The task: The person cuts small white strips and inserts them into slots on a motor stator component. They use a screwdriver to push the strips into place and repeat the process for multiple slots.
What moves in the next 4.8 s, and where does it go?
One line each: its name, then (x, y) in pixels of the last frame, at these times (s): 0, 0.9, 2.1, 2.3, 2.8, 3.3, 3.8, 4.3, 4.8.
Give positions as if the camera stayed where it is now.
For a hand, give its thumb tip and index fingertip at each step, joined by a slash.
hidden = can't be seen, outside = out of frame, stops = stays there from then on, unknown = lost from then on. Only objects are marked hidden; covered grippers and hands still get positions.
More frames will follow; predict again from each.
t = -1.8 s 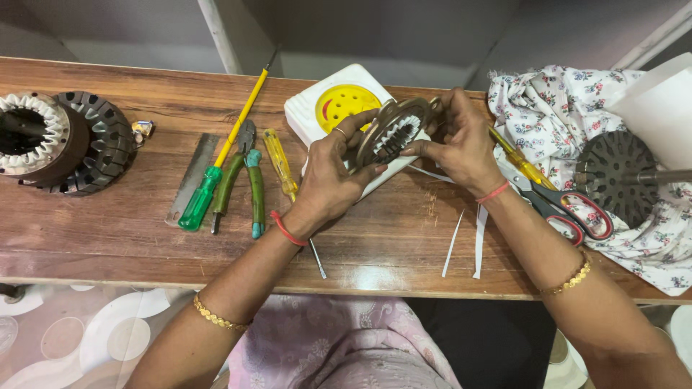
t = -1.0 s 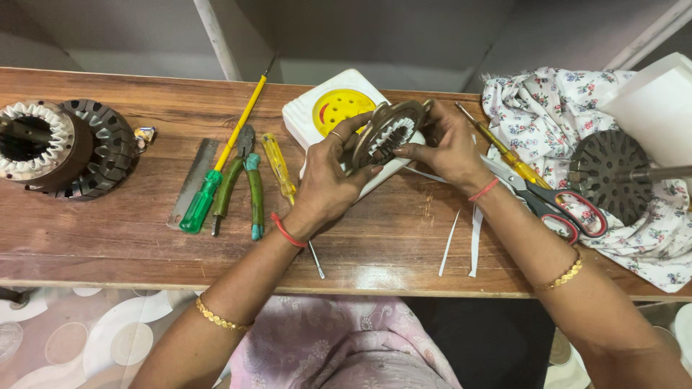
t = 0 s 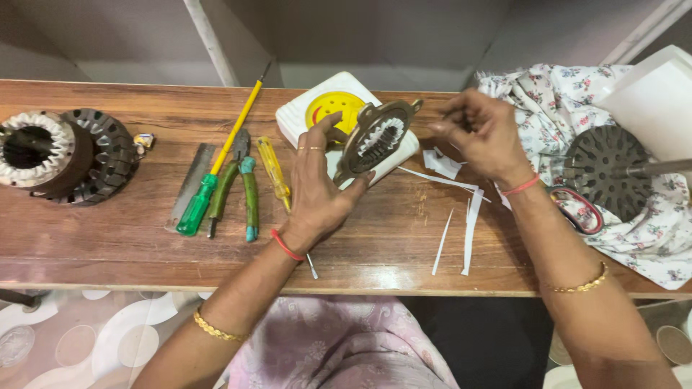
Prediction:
amber-handled tester screwdriver: hidden (495, 146) (462, 206) (450, 205) (435, 206) (436, 200) (446, 203) (497, 191) (495, 197)
left hand: (367, 175)/(337, 116) (368, 173)/(352, 121) (370, 175)/(350, 112) (369, 169)/(352, 111) (369, 171)/(354, 111) (367, 173)/(345, 106) (371, 175)/(348, 108) (370, 173)/(352, 114) (379, 184)/(356, 110)
right hand: (436, 126)/(443, 118) (497, 149)/(499, 139) (453, 207)/(437, 188) (450, 219)/(427, 183) (425, 215)/(412, 169) (421, 208)/(412, 172) (444, 206)/(425, 176) (495, 212)/(503, 171) (453, 170)/(452, 154)

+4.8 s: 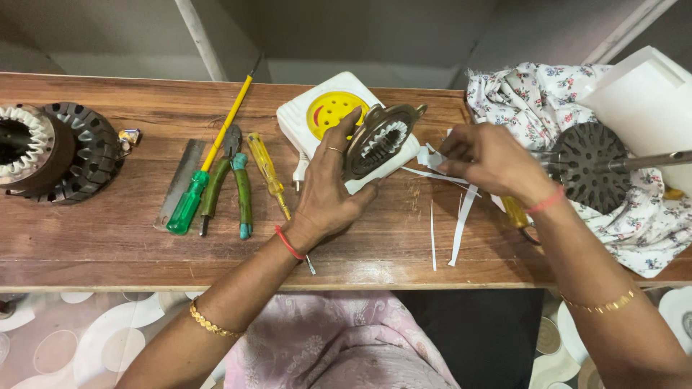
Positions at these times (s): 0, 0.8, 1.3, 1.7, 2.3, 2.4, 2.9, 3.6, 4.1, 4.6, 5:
left hand: (378, 180)/(356, 106) (412, 223)/(418, 204) (402, 212)/(410, 191) (398, 204)/(409, 185) (400, 210)/(409, 195) (402, 209)/(409, 189) (408, 186)/(411, 152) (427, 169)/(427, 171) (430, 169)/(430, 173) (434, 172)/(430, 177) (428, 172)/(427, 175)
right hand: (449, 167)/(448, 151) (443, 164)/(444, 158) (443, 174)/(448, 166) (433, 163)/(439, 152) (421, 170)/(428, 153) (421, 169)/(429, 155) (434, 169)/(426, 150) (438, 167)/(434, 162) (441, 169)/(438, 162) (437, 171)/(435, 166) (440, 173)/(435, 167)

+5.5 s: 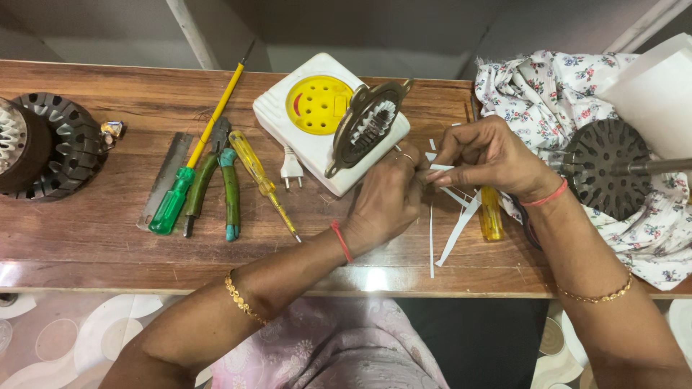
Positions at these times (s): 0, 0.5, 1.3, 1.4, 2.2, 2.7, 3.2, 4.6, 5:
amber-handled tester screwdriver: (486, 189) (486, 189) (486, 189) (486, 189) (486, 189) (486, 189) (486, 189) (447, 178) (479, 184)
small white insulation paper piece: (440, 168) (437, 163) (430, 177) (430, 180) (427, 172) (425, 174) (424, 187) (412, 191) (411, 194)
long white paper strip: (458, 227) (458, 227) (458, 227) (458, 227) (458, 227) (458, 227) (458, 227) (462, 225) (521, 253)
left hand: (416, 175)/(416, 174) (431, 169)/(429, 163) (425, 171)/(429, 168) (424, 170)/(426, 167) (423, 170)/(419, 168) (421, 169)/(414, 173) (432, 168)/(423, 179) (388, 233)/(409, 211) (391, 235)/(408, 218)
right hand: (443, 183)/(438, 172) (443, 168)/(443, 164) (447, 185)/(445, 180) (443, 186)/(444, 180) (433, 179)/(437, 176) (430, 181)/(437, 180) (432, 193)/(437, 191) (491, 188)/(486, 162) (481, 216)/(487, 188)

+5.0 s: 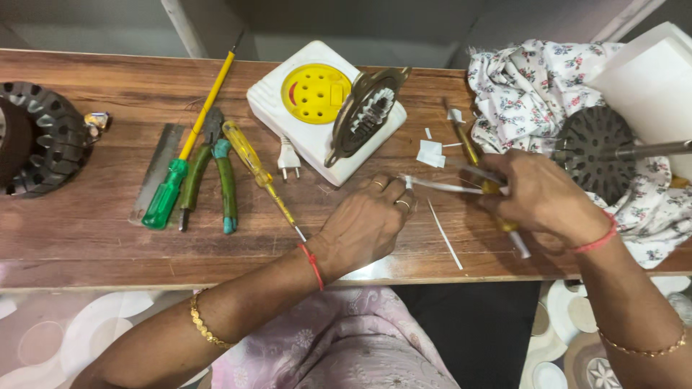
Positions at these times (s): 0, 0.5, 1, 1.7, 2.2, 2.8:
amber-handled tester screwdriver: (479, 168) (456, 155) stops
scissors with red and black handles: (524, 198) (476, 212) (502, 190) (510, 218) (507, 195) (497, 180)
long white paper strip: (515, 238) hidden hidden hidden (535, 217) (535, 217)
left hand: (388, 223)/(405, 206) (388, 220)/(407, 210) (390, 221)/(407, 201) (389, 227)/(395, 218) (386, 228)/(396, 215) (391, 224)/(402, 213)
right hand: (476, 203)/(481, 175) (431, 214)/(450, 191) (464, 175)/(459, 153) (435, 198)/(426, 186) (436, 194)/(430, 186) (436, 194)/(425, 183)

